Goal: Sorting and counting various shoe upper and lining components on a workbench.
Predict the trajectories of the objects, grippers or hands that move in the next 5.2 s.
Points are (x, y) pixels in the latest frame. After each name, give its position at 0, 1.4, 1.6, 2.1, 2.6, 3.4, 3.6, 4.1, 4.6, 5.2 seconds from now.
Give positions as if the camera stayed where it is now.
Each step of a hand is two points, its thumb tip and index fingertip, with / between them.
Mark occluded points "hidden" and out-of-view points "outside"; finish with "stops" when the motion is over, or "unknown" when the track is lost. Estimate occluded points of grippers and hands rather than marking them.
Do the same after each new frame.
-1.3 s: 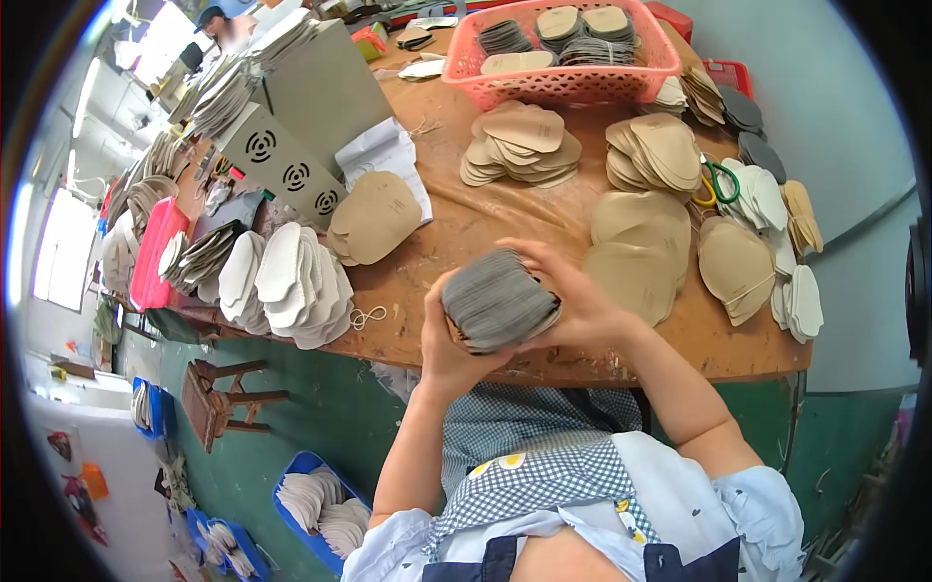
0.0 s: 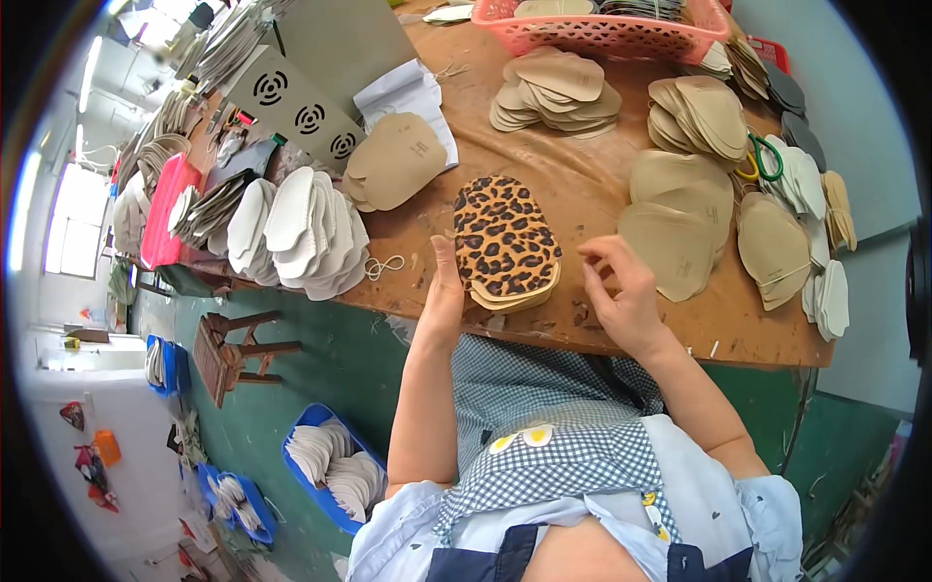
tan shoe piece with dark border: hidden (632, 252) (616, 292) (597, 316) (598, 310) (595, 310) (599, 312) (605, 309) (609, 309) (614, 310)
left hand: (435, 234)/(483, 241) (592, 322)/(595, 312) (584, 301)/(587, 303) (566, 323)/(569, 322) (572, 319)/(571, 315) (570, 323)/(568, 315) (572, 321)/(571, 315) (585, 318)/(578, 314) (588, 319)/(584, 314) (594, 319)/(592, 310)
right hand: (584, 272)/(583, 256) (661, 274)/(647, 253) (647, 305)/(637, 287) (701, 269)/(710, 250) (668, 182)/(672, 172) (590, 126)/(594, 108) (636, 212)/(634, 199) (633, 229)/(627, 219) (645, 205)/(642, 199) (427, 161)/(411, 129)

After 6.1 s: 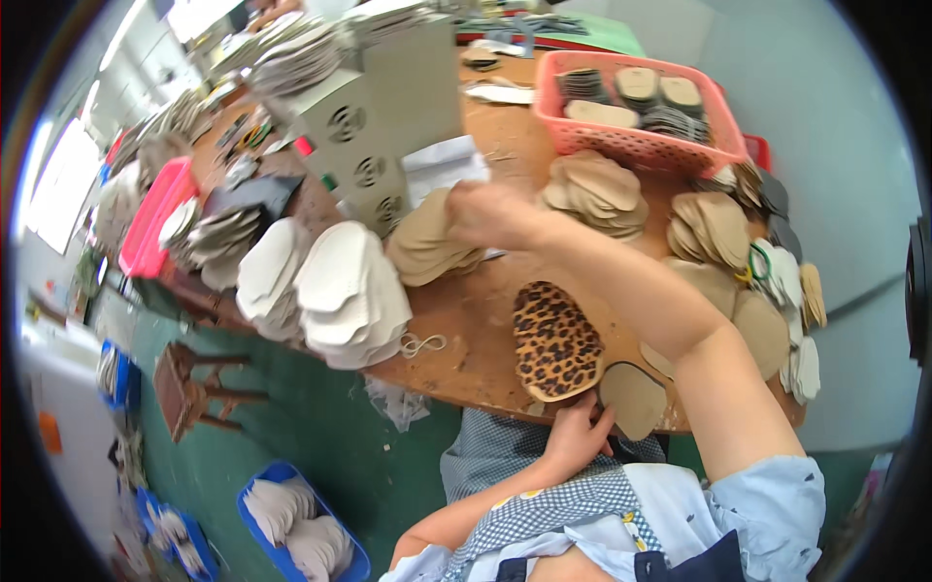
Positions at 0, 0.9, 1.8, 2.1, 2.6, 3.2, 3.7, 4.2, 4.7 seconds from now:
tan shoe piece with dark border: (633, 399) (622, 400) (629, 384) (629, 384) (629, 384) (629, 384) (629, 384) (637, 353) (651, 376)
small tan lining piece: (441, 221) (469, 176) (632, 386) (616, 399) (615, 402) (617, 399) (639, 387) (670, 376) (692, 364)
small tan lining piece: hidden hidden (465, 229) (431, 218) (438, 223) (480, 196) (632, 375) (664, 368) (680, 348)
left hand: (613, 408)/(602, 409) (598, 409)/(595, 402) (447, 239)/(439, 227) (437, 222)/(426, 209) (440, 242)/(431, 222) (476, 228)/(469, 211) (641, 421)/(650, 402) (625, 409)/(629, 358) (623, 375)/(630, 329)
right hand: (455, 226)/(456, 209) (490, 173)/(486, 163) (646, 415)/(652, 408) (634, 419)/(646, 400) (639, 399)/(652, 369) (646, 388)/(652, 372) (667, 372)/(649, 362) (686, 371)/(696, 361) (700, 361)/(707, 342)

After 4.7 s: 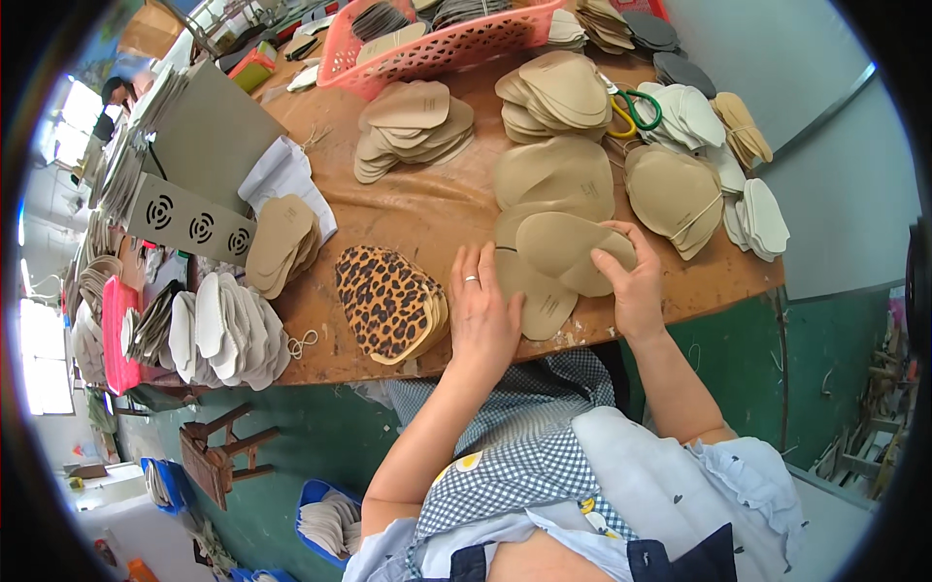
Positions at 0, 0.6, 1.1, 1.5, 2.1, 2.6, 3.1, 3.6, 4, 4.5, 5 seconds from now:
stack of leopard-print shoe uppers: (390, 303) (390, 303) (390, 303) (390, 303) (390, 303) (390, 303) (390, 303) (390, 303) (390, 303) (411, 315) (421, 298)
tan shoe piece with dark border: (530, 294) (419, 312) (369, 327) (378, 320) (385, 307) (381, 307) (387, 305) (386, 305) (384, 303) (398, 292) (411, 286)
small tan lining piece: (588, 262) (569, 272) (537, 301) (530, 304) (524, 309) (514, 312) (507, 315) (509, 317) (508, 314) (496, 317) (505, 323)
small tan lining piece: (571, 246) (552, 256) (520, 290) (514, 294) (510, 300) (505, 304) (499, 308) (500, 309) (498, 307) (489, 312) (501, 321)
left hand: (512, 298)/(491, 248) (361, 298)/(353, 277) (312, 313)/(305, 298) (320, 295)/(313, 280) (335, 282)/(320, 263) (378, 326)/(361, 306) (427, 344)/(387, 303) (426, 344)/(387, 303) (422, 341)/(388, 304) (385, 311)/(340, 295) (412, 305)/(366, 293)
right hand: (597, 255)/(601, 230) (584, 266)/(578, 238) (554, 294)/(542, 268) (541, 297)/(532, 275) (545, 301)/(530, 268) (546, 309)/(533, 272) (535, 311)/(524, 276) (533, 313)/(529, 271) (536, 311)/(545, 289) (514, 290)/(514, 270) (397, 288)/(420, 243)

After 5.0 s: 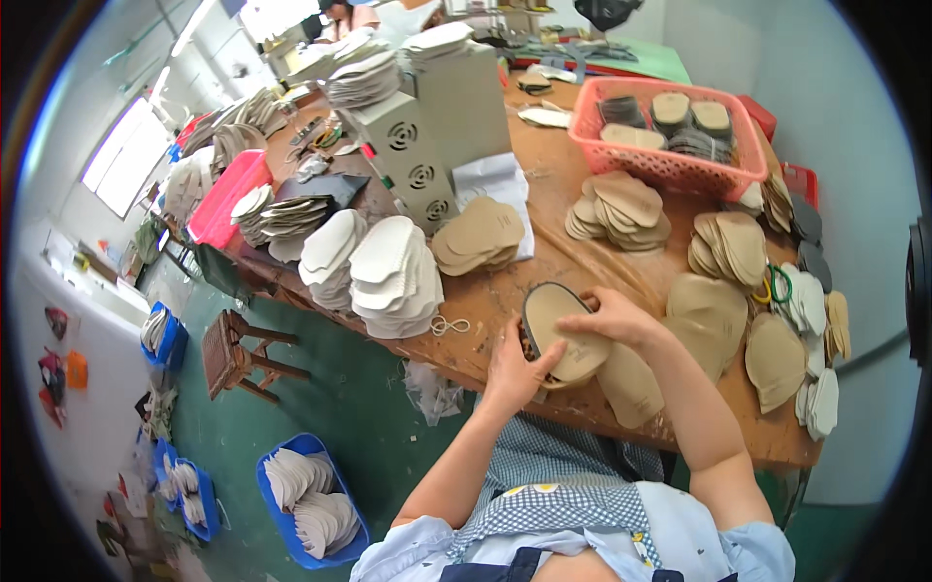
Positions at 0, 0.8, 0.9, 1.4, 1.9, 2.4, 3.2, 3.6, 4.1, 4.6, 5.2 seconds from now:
stack of leopard-print shoe uppers: (565, 346) (560, 334) (563, 328) (550, 323) (545, 294) (543, 304) (557, 306) (565, 284) (535, 321) (503, 304) (539, 283)
tan shoe piece with dark border: (565, 332) (578, 348) (581, 355) (559, 354) (544, 325) (540, 339) (560, 311) (585, 305) (558, 336) (514, 314) hidden
white rubber band: (450, 324) (450, 324) (450, 324) (450, 324) (463, 323) (501, 338) hidden hidden hidden (621, 356) hidden
left hand: (563, 346)/(521, 317) (575, 367)/(515, 297) (579, 374)/(515, 293) (556, 366)/(510, 287) (468, 323)/(459, 326) (489, 323)/(485, 327) (534, 295)/(524, 301) (476, 280)/(474, 286) (453, 289)/(449, 259) (577, 425)/(610, 375) (549, 339)/(587, 296)
right hand: (563, 327)/(583, 303) (574, 369)/(574, 294) (576, 375)/(576, 290) (554, 354)/(550, 296) (539, 338)/(556, 281) (536, 342)/(559, 283) (569, 312)/(538, 298) (592, 311)/(556, 288) (572, 346)/(527, 308) (515, 337)/(523, 286) (542, 318)/(554, 275)

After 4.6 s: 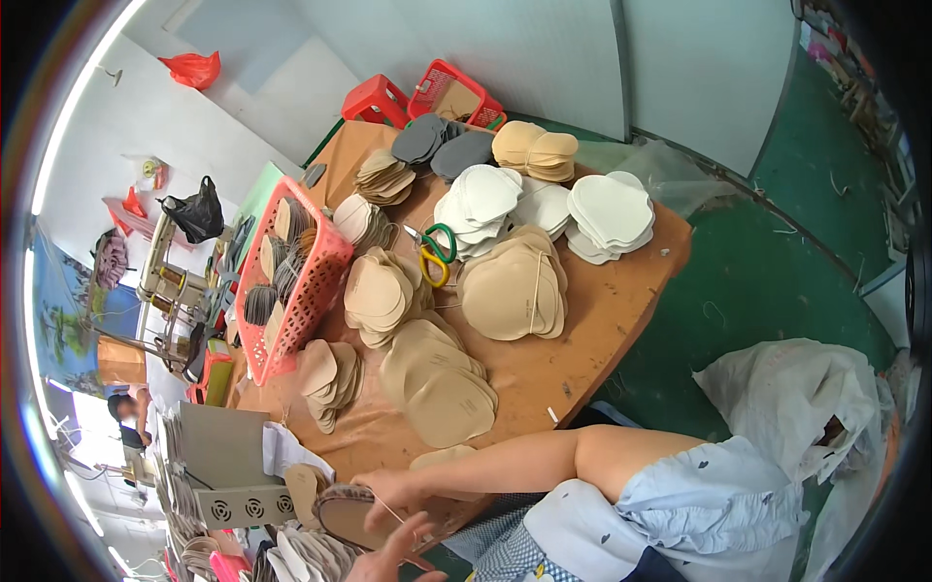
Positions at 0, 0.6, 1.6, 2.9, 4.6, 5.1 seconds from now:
stack of leopard-print shoe uppers: (357, 517) (349, 488) (363, 479) (251, 322) stops
tan shoe piece with dark border: (361, 519) hidden (378, 473) hidden hidden hidden
small tan lining piece: (443, 460) (443, 460) (443, 460) (443, 460) (209, 497) (202, 506)
small tan lining piece: (440, 460) (440, 460) (440, 460) (440, 460) (209, 497) (202, 506)
white rubber band: (387, 508) hidden (352, 489) hidden hidden hidden
left hand: (418, 566)/(402, 519) (362, 537)/(336, 506) (353, 518)/(340, 504) (375, 464)/(375, 461) (211, 517)/(216, 519) (209, 532)/(201, 536)
right hand: (377, 529)/(349, 497) (364, 513)/(347, 475) (373, 470)/(361, 472) (372, 428)/(364, 421) (488, 445)/(485, 443) (489, 446)/(483, 445)

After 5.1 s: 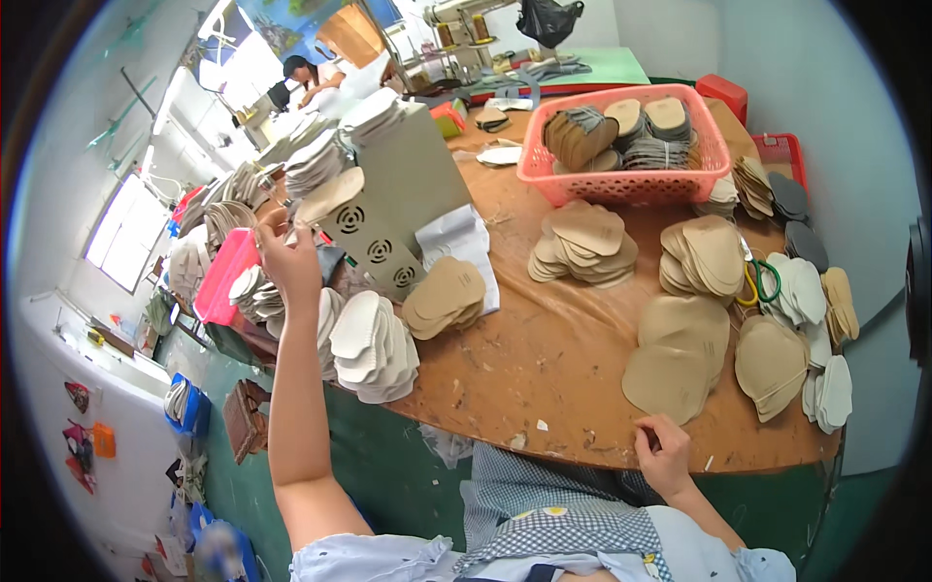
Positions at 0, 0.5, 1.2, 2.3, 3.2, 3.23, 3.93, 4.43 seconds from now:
left hand: (301, 222)/(284, 216) outside outside outside outside outside (551, 392)/(550, 380) (676, 346)/(653, 284)
right hand: (641, 430)/(641, 426) (631, 428)/(631, 421) (625, 432)/(626, 424) (699, 405)/(700, 400) (693, 398)/(699, 390) (691, 395)/(700, 387) (689, 350)/(721, 326) (687, 341)/(716, 307)

